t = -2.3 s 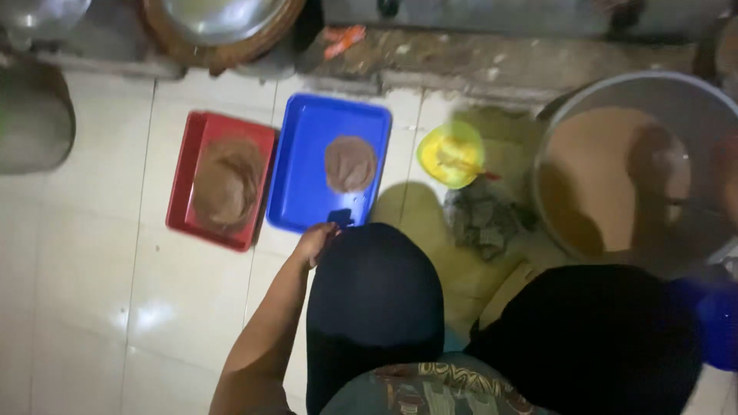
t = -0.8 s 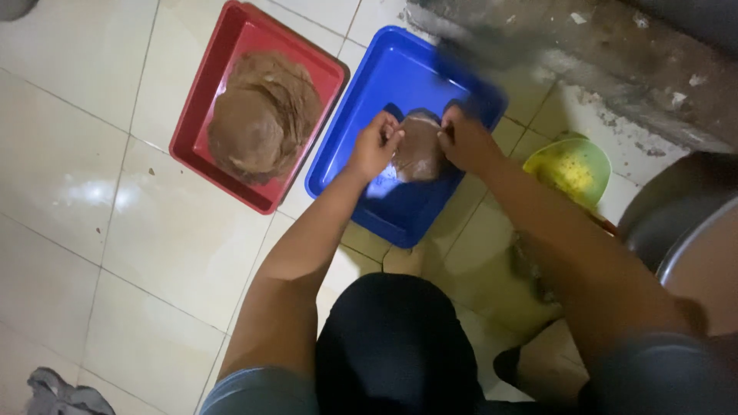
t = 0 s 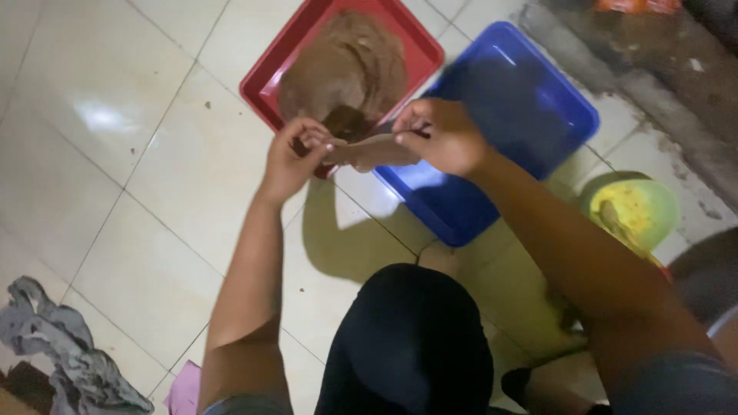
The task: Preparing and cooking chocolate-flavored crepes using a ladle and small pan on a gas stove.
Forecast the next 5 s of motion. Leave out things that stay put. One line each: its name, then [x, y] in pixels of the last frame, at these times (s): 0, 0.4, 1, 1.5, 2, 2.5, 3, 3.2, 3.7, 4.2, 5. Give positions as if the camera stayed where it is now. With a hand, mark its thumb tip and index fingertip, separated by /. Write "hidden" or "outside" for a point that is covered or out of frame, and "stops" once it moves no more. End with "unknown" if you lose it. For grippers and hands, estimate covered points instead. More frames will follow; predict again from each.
thin brown chocolate crepe: [371, 151] [336, 81] [327, 75] [349, 71] [382, 92] stops
small black frying pan: hidden hidden hidden hidden outside outside [567, 63] [525, 87] [509, 97] [508, 103] [503, 104]
left hand: [331, 143]/[327, 130] [299, 60]/[287, 48] [353, 81]/[348, 35] [372, 79]/[371, 32] [412, 213]/[418, 181] [460, 217]/[467, 199] outside outside outside outside outside
right hand: [399, 137]/[402, 127] [398, 55]/[397, 41] [483, 192]/[479, 183] [634, 231]/[621, 219] outside outside [560, 187]/[560, 182] [534, 186]/[559, 153] [533, 189]/[557, 157] [537, 196]/[543, 162] [545, 197]/[555, 160]

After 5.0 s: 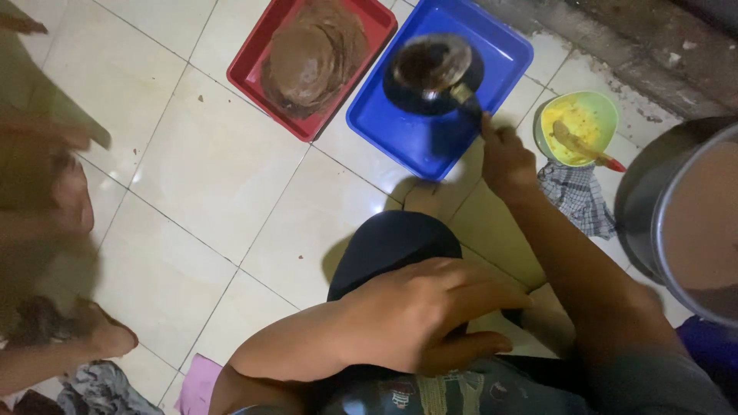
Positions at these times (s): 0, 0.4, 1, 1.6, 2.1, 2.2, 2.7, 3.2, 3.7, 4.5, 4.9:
small black frying pan: [432, 74] [427, 75] [444, 12] outside [453, 33] [461, 36] [513, 40] [525, 32] [543, 39] [606, 46] [674, 1]
red-tipped wooden pastry brush: [586, 146] [586, 146] [586, 146] [620, 139] [563, 122] [566, 127] [532, 31] [592, 27] [654, 0] [631, 114] [613, 176]
left hand: [494, 351]/[514, 303] [502, 349]/[516, 307] [414, 168]/[412, 190] [413, 101]/[412, 120] [411, 143]/[404, 151] [415, 147]/[409, 151] [444, 152]/[435, 157] [444, 147]/[438, 149] [452, 145]/[447, 152] [468, 139]/[467, 120] [498, 111]/[485, 98]
right hand: [486, 150]/[485, 114] [484, 141]/[480, 106] [487, 100]/[500, 90] [554, 115]/[553, 119] [565, 148]/[568, 139] [563, 150]/[565, 143] [539, 61]/[538, 32] [550, 83]/[544, 61] [612, 54]/[611, 14] [619, 134]/[618, 112] [634, 170]/[640, 154]

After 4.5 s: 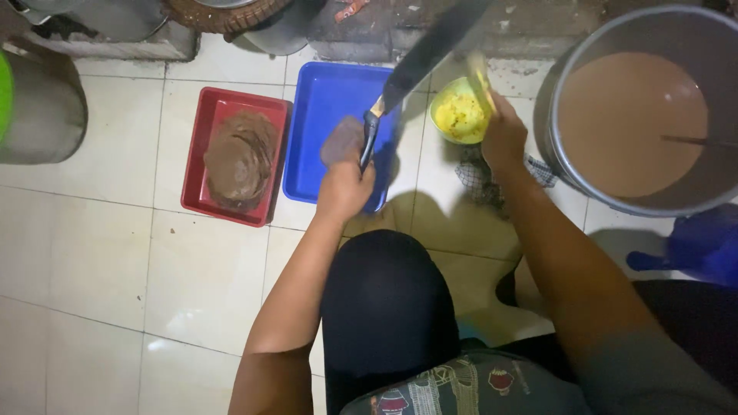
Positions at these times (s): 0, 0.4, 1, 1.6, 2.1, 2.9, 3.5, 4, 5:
small black frying pan: [432, 48] [438, 4] outside outside [557, 3] [551, 22] [547, 25] [556, 30] [572, 45]
red-tipped wooden pastry brush: [483, 86] [495, 142] stops
long-handled metal ladle: [699, 141] [699, 141] [675, 126] [618, 120] [604, 167] [603, 175] [614, 170] [593, 104] [687, 151]
left hand: [370, 163]/[364, 149] [366, 135]/[351, 129] [435, 101]/[424, 124] [454, 120]/[434, 115] [469, 120]/[448, 117] [485, 132]/[471, 130] [487, 130]/[473, 128] [492, 134]/[478, 129] [502, 138]/[489, 133]
right hand: [499, 102]/[491, 86] [536, 123]/[534, 108] outside [661, 132]/[657, 124] [643, 200]/[638, 197] [643, 203]/[638, 199] [655, 192]/[656, 187] [585, 166]/[585, 153] outside

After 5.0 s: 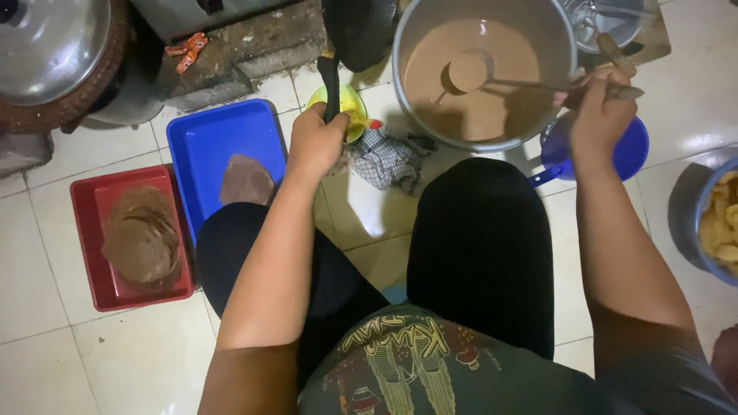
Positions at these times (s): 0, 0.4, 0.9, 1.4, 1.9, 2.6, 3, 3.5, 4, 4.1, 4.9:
small black frying pan: [360, 25] [356, 31] [342, 34] [341, 36] [395, 47] [387, 38] [383, 24] [338, 23] [348, 102] [352, 102] [346, 33]
long-handled metal ladle: [530, 84] [541, 81] [543, 86] [544, 85] [529, 27] [483, 20] outside [570, 28] [566, 87] [567, 88] [556, 96]
left hand: [345, 115]/[339, 116] [346, 114]/[348, 126] [339, 120]/[336, 127] [341, 120]/[337, 131] [383, 133]/[379, 148] [382, 126]/[379, 141] [381, 138]/[377, 144] [353, 136]/[342, 142] [340, 174]/[335, 188] [343, 173]/[336, 187] [353, 153]/[343, 158]
right hand: [599, 72]/[586, 85] [620, 73]/[612, 74] [624, 73]/[614, 74] [627, 69]/[610, 76] [618, 0]/[605, 13] [530, 30]/[524, 44] outside [690, 58]/[668, 58] [639, 97]/[629, 95] [639, 97]/[629, 96] [621, 103]/[611, 104]

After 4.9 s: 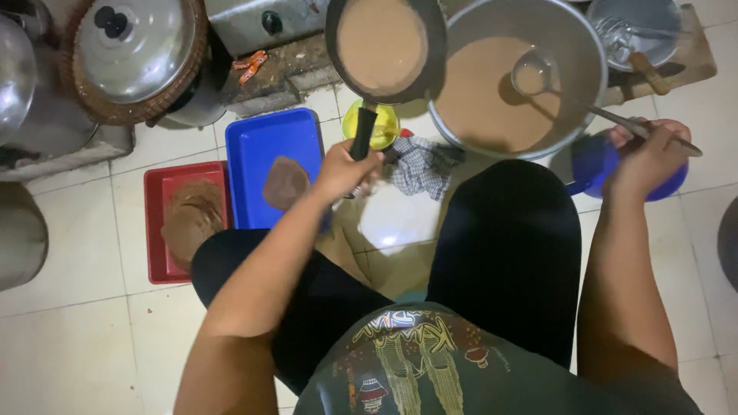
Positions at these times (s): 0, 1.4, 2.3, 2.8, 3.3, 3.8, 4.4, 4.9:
small black frying pan: [385, 44] [431, 42] [354, 77] [353, 72] [367, 49] [393, 34] [408, 12] outside
long-handled metal ladle: [600, 112] [614, 106] [554, 131] [550, 124] [542, 114] [564, 119] [529, 101] [529, 101]
left hand: [383, 157]/[373, 161] [400, 167]/[387, 165] [289, 152]/[280, 153] [313, 156]/[308, 164] [365, 182]/[355, 181] [383, 172]/[373, 169] [387, 105]/[410, 141] [406, 102]/[413, 103]
right hand: [672, 123]/[661, 122] [695, 126]/[682, 126] [602, 137]/[596, 143] [605, 136]/[602, 136] [611, 136]/[609, 125] [622, 126]/[623, 128] [476, 132]/[472, 127] [403, 115]/[399, 110]

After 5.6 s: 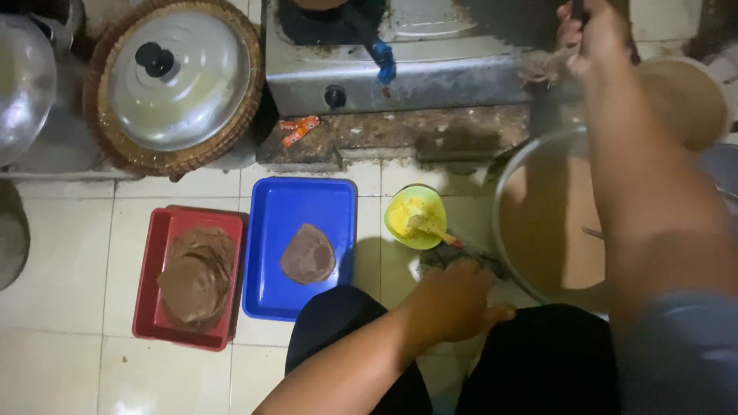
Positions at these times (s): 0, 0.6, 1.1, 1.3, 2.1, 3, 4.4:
thin brown chocolate crepe: [308, 255] [308, 255] [308, 255] [308, 255] [308, 255] [344, 219] [208, 216]
left hand: [508, 315]/[484, 289] [511, 337]/[486, 292] [525, 412]/[527, 342] [530, 407]/[498, 353] [285, 282]/[296, 280] [351, 238]/[345, 244] [219, 232]/[219, 235]
right hand: outside/[575, 5] [589, 45]/[551, 52] [439, 179]/[434, 183] [398, 271]/[393, 271] [383, 239]/[380, 236] [377, 220]/[388, 225] [250, 192]/[245, 188]

